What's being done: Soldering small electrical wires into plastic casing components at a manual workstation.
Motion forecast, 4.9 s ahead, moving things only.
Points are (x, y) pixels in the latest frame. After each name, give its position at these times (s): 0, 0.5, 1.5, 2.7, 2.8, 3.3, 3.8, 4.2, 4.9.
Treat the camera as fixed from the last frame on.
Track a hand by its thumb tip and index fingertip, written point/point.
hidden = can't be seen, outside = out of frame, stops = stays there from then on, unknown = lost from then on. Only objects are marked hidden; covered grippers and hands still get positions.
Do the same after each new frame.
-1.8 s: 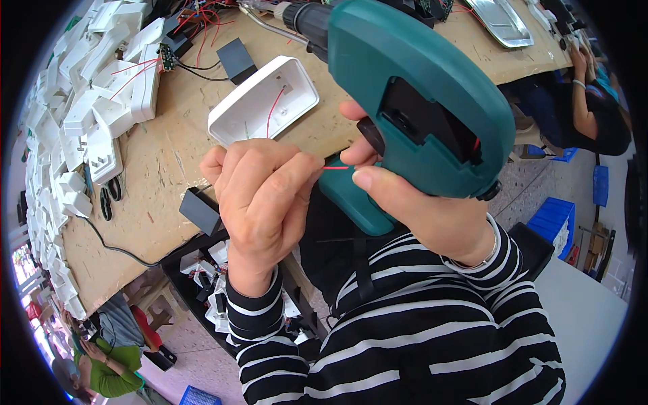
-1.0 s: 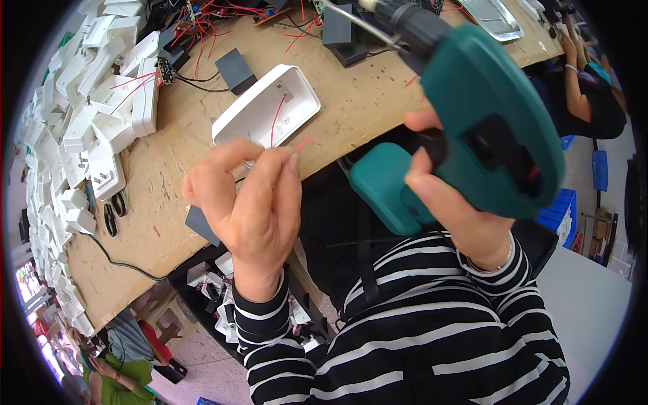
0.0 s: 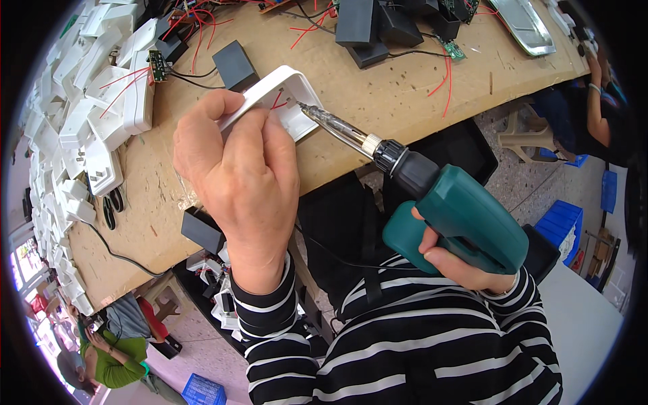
teal soldering gun: (468, 223) (466, 211) (459, 204) (463, 208) (463, 208) (458, 203) (460, 206) (476, 224) (557, 198)
white plastic casing: (278, 101) (280, 101) (283, 100) (288, 97) (288, 97) (290, 97) (290, 95) (289, 93) (280, 102)
black box with wired circuit board: (202, 230) (203, 230) (203, 229) (203, 231) (203, 231) (203, 230) (203, 230) (202, 232) (190, 235)
right hand: (425, 254)/(424, 231) (418, 247)/(422, 211) (412, 245)/(424, 191) (413, 250)/(427, 197) (412, 251)/(426, 198) (410, 244)/(426, 192) (411, 248)/(423, 199) (422, 261)/(436, 205) (517, 245)/(516, 149)

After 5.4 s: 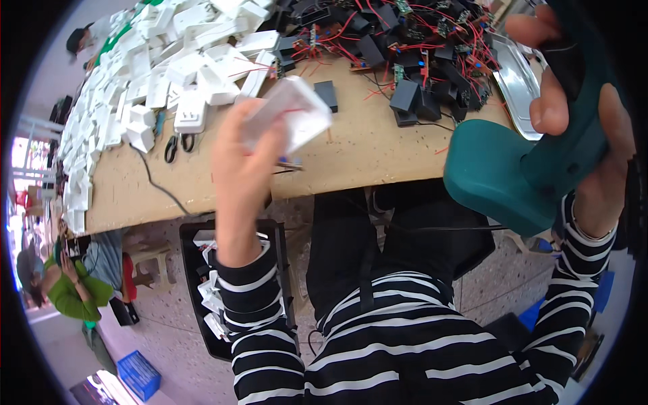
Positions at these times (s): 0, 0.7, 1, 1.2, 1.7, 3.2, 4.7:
teal soldering gun: (572, 111) (481, 167) (477, 171) (489, 173) (501, 160) (499, 167) (416, 117)
white plastic casing: (289, 114) (190, 325) (257, 356) (257, 356) hidden hidden hidden
white plastic casing: (255, 76) (255, 76) (255, 76) (255, 76) (249, 81) (332, 127) (332, 127)
black box with wired circuit board: (326, 96) (326, 96) (326, 96) (326, 96) (326, 96) (326, 96) (247, 178)
left hand: (277, 129)/(267, 108) (213, 330)/(206, 323) (238, 348)/(233, 344) (190, 290)/(190, 281) (248, 103)/(242, 103) (256, 53)/(261, 54) (326, 160)/(328, 150)
right hand: (602, 132)/(539, 19) (471, 217)/(450, 156) (465, 221)/(443, 160) (476, 224)/(455, 160) (486, 200)/(469, 145) (485, 198)/(472, 155) (402, 139)/(385, 111)

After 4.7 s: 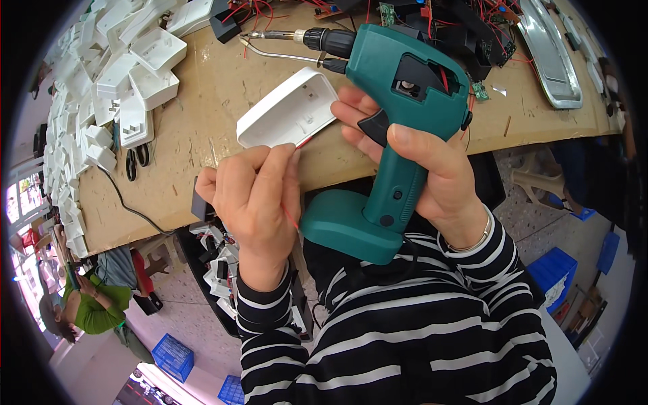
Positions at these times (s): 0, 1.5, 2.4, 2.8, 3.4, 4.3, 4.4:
teal soldering gun: (410, 86) (438, 169) (454, 155) (522, 190) (494, 223) (474, 181) (474, 179)
white plastic casing: (288, 109) (288, 109) (288, 109) (288, 109) (304, 97) stops
black box with wired circuit board: (201, 201) (240, 200) (239, 198) (226, 197) (226, 189) stops
left hand: (292, 155)/(289, 146) (342, 218)/(339, 217) (347, 208)/(348, 208) (331, 171)/(334, 169) (300, 118)/(296, 113) stops
right hand: (388, 129)/(363, 76) (367, 210)/(379, 168) (386, 203)/(406, 135) (451, 231)/(474, 148) (449, 272)/(454, 205) (437, 230)/(441, 160) (436, 228)/(441, 160)

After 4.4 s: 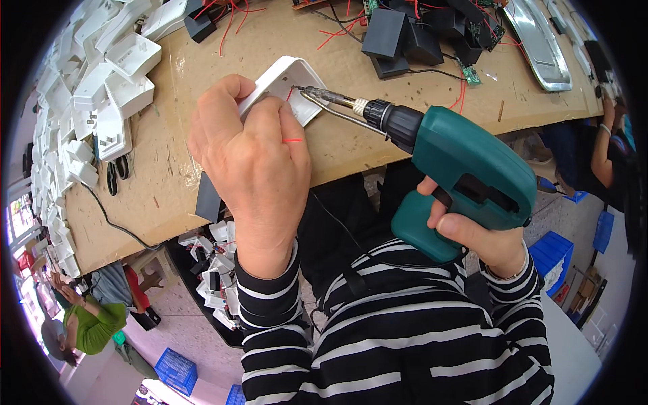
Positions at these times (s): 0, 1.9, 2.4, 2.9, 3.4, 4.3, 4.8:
teal soldering gun: (474, 168) (469, 166) (460, 168) (459, 171) (469, 175) (507, 181) (514, 178)
white plastic casing: (285, 89) (286, 89) (286, 90) hidden hidden (276, 106) (276, 106)
black box with wired circuit board: (209, 197) (209, 198) (209, 197) hidden hidden (204, 213) (211, 197)
right hand: (438, 224)/(436, 150) (432, 221)/(435, 165) (427, 221)/(431, 170) (425, 222)/(431, 168) (430, 226)/(438, 170) (464, 236)/(474, 151) (467, 231)/(479, 142)

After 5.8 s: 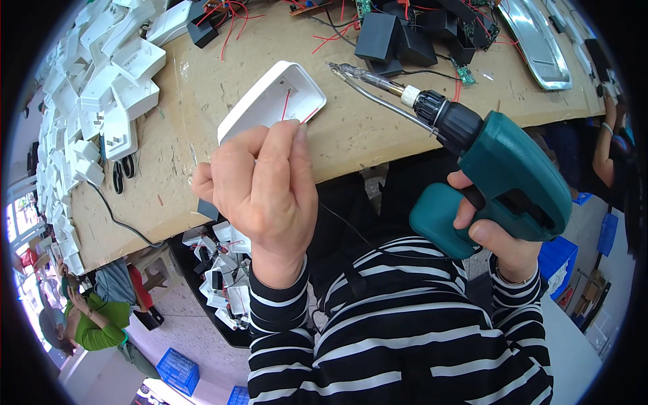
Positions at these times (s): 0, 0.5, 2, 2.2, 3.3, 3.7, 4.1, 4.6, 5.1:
teal soldering gun: (513, 176) (489, 184) (469, 143) (468, 143) (460, 150) (468, 147) stops
white plastic casing: (273, 101) (280, 95) stops
left hand: (299, 136)/(293, 126) (274, 118)/(271, 109) (273, 110)/(270, 102) (272, 110)/(271, 102) (270, 111)/(270, 106) (272, 110)/(272, 105) stops
right hand: (467, 230)/(473, 142) (447, 237)/(450, 174) (430, 201)/(437, 157) (432, 201)/(438, 154) (433, 205)/(436, 140) (435, 202)/(439, 140) stops

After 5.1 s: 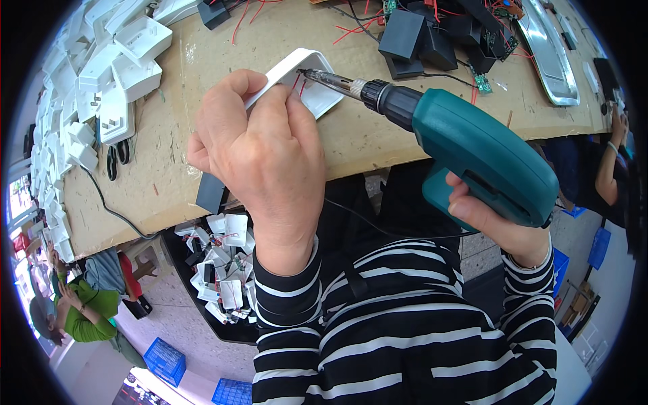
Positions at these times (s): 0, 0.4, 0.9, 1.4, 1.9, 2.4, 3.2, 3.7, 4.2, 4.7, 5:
teal soldering gun: (485, 157) (479, 153) (478, 153) (485, 157) (478, 155) (480, 157) (481, 157) (477, 156) (480, 162) (499, 178) (510, 182)
left hand: (289, 97)/(287, 94) (287, 98)/(286, 92) (287, 98)/(286, 92) (287, 99)/(283, 91) (286, 98)/(284, 92) (285, 99)/(283, 91) (286, 98)/(283, 89) (286, 98)/(283, 89) (286, 98)/(283, 90) (282, 97)/(278, 89) (278, 95)/(275, 87)
right hand: (448, 210)/(458, 147) (445, 203)/(456, 142) (443, 205)/(450, 145) (442, 210)/(452, 147) (439, 208)/(446, 144) (442, 209)/(451, 148) (440, 210)/(446, 153) (440, 208)/(446, 156) (440, 211)/(448, 152) (455, 224)/(461, 165) (466, 230)/(473, 148)

